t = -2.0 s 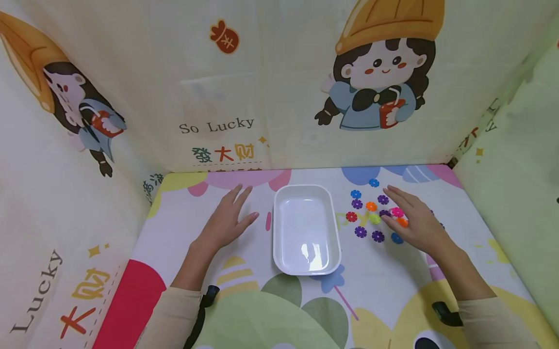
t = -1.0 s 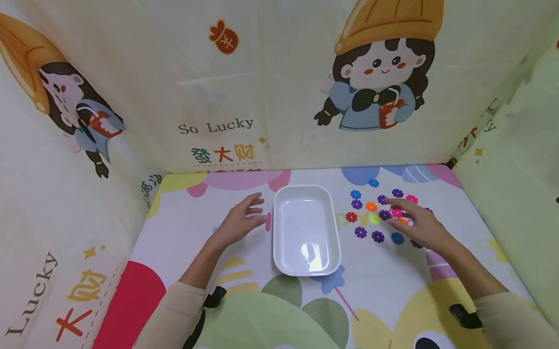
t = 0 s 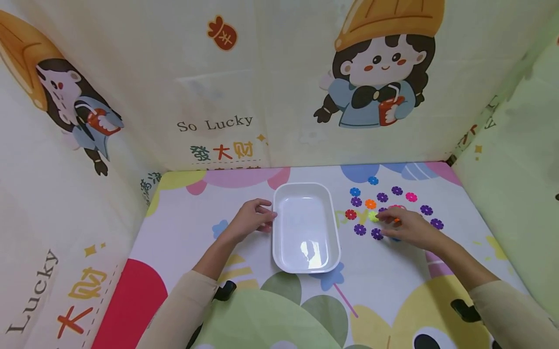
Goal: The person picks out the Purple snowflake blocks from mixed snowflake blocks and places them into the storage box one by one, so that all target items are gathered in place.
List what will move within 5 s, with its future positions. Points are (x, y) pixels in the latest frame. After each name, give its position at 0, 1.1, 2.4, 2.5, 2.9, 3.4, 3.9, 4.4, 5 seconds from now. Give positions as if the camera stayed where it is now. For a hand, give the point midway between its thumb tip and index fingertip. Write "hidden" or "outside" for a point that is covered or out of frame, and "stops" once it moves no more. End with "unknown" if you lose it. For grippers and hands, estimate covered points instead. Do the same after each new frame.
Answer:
purple snowflake block: (377, 234) (377, 233) (376, 233) (375, 233) (375, 229) (361, 219) (342, 214) (321, 220) (301, 233)
right hand: (381, 228) (376, 235) (376, 236) (376, 237) (377, 232) (362, 221) (343, 215) (323, 221) (300, 234)

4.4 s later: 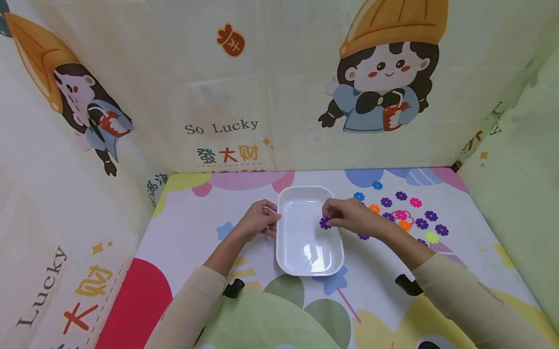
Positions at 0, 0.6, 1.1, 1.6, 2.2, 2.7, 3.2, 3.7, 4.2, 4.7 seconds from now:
purple snowflake block: (325, 223) (304, 235) (297, 245) (295, 252) (293, 257) stops
right hand: (326, 223) (304, 236) (295, 247) (293, 254) (291, 258) (291, 259) (291, 259) (291, 259) (296, 248) (318, 239)

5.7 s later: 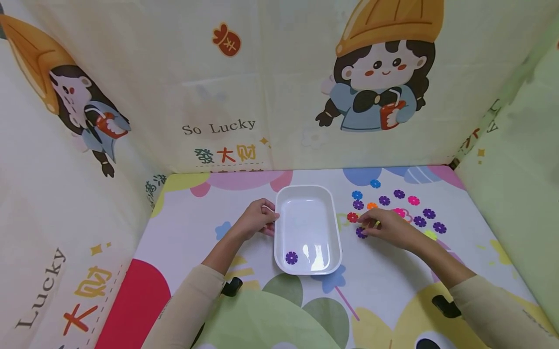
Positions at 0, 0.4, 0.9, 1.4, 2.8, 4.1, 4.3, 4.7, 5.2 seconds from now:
purple snowflake block: (361, 232) (361, 232) (361, 232) (361, 232) (357, 222) (312, 219) (307, 221) (298, 229) (292, 235)
right hand: (363, 231) (362, 234) (361, 234) (362, 234) (359, 223) (312, 219) (306, 221) (296, 230) (290, 236)

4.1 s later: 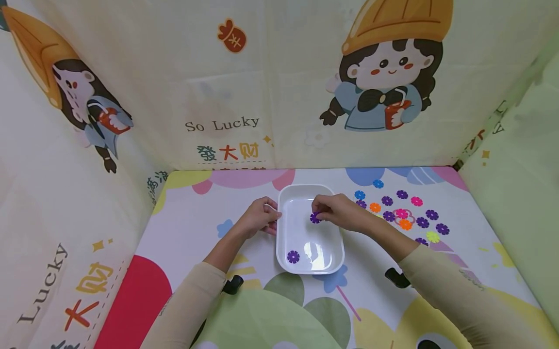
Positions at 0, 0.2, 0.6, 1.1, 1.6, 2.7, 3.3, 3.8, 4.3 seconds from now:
purple snowflake block: (315, 218) (310, 220) (300, 228) (295, 234) (293, 238) stops
right hand: (315, 218) (309, 221) (299, 229) (293, 235) (290, 239) (290, 239) (290, 239) (291, 236) (301, 229)

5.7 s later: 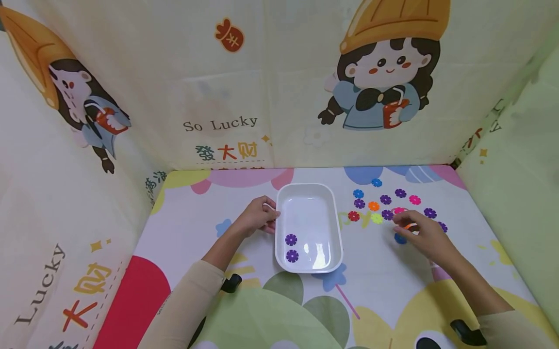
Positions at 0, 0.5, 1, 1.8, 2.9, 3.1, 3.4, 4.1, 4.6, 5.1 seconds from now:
purple snowflake block: (420, 241) (420, 241) (419, 241) (419, 241) (415, 238) (413, 234) (403, 228) (371, 212) (344, 206) (319, 206)
right hand: (397, 227) (420, 236) (423, 244) (423, 245) (419, 242) (415, 238) (406, 231) (373, 213) (344, 207) (319, 207)

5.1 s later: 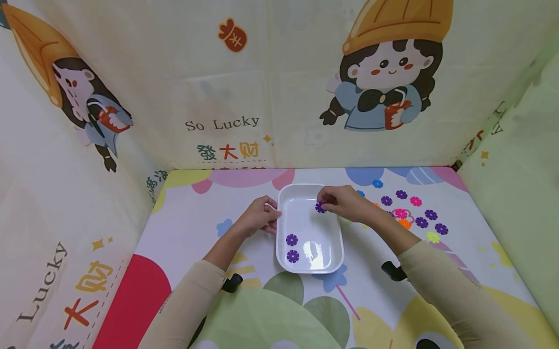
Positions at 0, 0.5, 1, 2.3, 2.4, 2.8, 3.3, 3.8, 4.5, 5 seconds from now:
purple snowflake block: (321, 207) (304, 213) (295, 220) (292, 223) stops
right hand: (320, 208) (303, 213) (294, 219) (292, 223) (292, 223) (292, 224) (293, 223) (300, 221) (339, 208) (375, 204)

